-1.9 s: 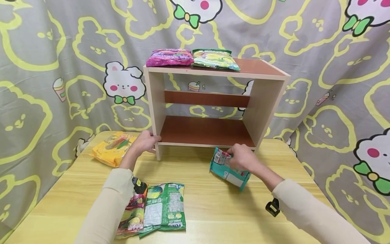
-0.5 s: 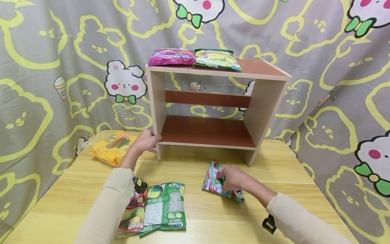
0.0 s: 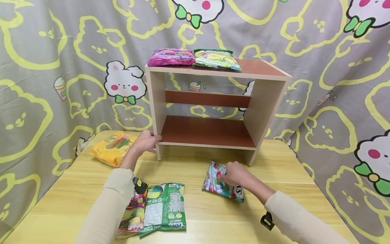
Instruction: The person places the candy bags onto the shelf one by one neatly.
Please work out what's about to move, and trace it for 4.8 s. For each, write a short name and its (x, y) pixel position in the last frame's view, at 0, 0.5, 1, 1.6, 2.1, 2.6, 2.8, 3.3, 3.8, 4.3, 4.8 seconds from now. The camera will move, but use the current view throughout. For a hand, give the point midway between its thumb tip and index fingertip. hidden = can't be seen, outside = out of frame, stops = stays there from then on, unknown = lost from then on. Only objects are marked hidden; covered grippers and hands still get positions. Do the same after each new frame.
right hand: (223, 182) (221, 184) (220, 186) (224, 181) (226, 181) (229, 174) (234, 174) (235, 183) (235, 181) (233, 178) (231, 170)

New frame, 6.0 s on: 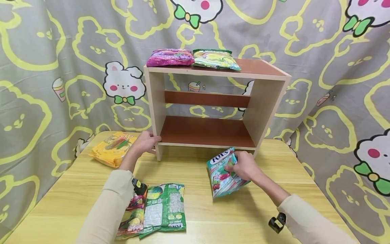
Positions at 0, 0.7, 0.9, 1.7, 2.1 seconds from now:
teal Fox's candy bag: (227, 174) (243, 144) (250, 133) (277, 87) (291, 61)
right hand: (230, 167) (246, 138) (252, 126) (278, 69) (298, 51)

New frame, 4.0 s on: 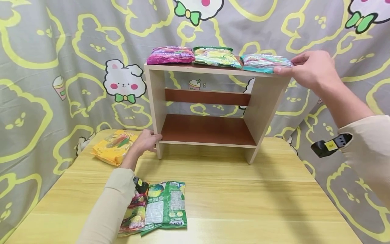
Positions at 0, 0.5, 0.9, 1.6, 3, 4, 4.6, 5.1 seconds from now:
right hand: (287, 63) (285, 64) (274, 63) (262, 73) (266, 70) (274, 114) (259, 138) (255, 143)

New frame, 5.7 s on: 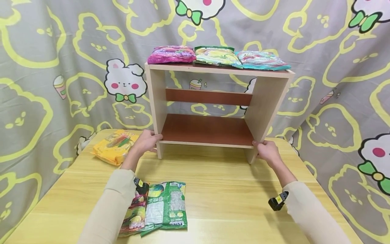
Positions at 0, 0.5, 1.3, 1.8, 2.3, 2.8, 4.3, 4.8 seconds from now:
green Fox's candy bag: (166, 206) (166, 206) (166, 206) (166, 206) (166, 206) (166, 206) (181, 192) (184, 188)
left hand: (162, 138) (161, 139) (161, 137) (158, 141) (159, 149) (170, 172) (186, 180) (189, 176)

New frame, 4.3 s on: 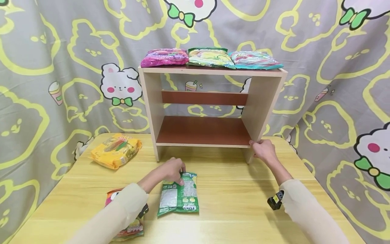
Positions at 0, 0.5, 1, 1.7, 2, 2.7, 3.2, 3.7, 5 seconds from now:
green Fox's candy bag: (179, 194) (182, 189) (182, 189) (187, 175) (194, 163) (196, 172) (193, 183) stops
left hand: (184, 181) (186, 177) (188, 174) (185, 164) (192, 160) (196, 176) (195, 192) (199, 191) (185, 184)

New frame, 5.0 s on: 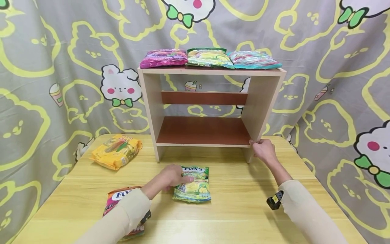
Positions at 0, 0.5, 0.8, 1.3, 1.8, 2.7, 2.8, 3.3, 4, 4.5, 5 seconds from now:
green Fox's candy bag: (193, 184) (192, 183) (192, 183) (195, 181) (193, 175) (187, 133) (187, 133) stops
left hand: (186, 184) (188, 176) (188, 177) (189, 174) (189, 165) (182, 124) (181, 126) (177, 129) (178, 132) (193, 135) (193, 139)

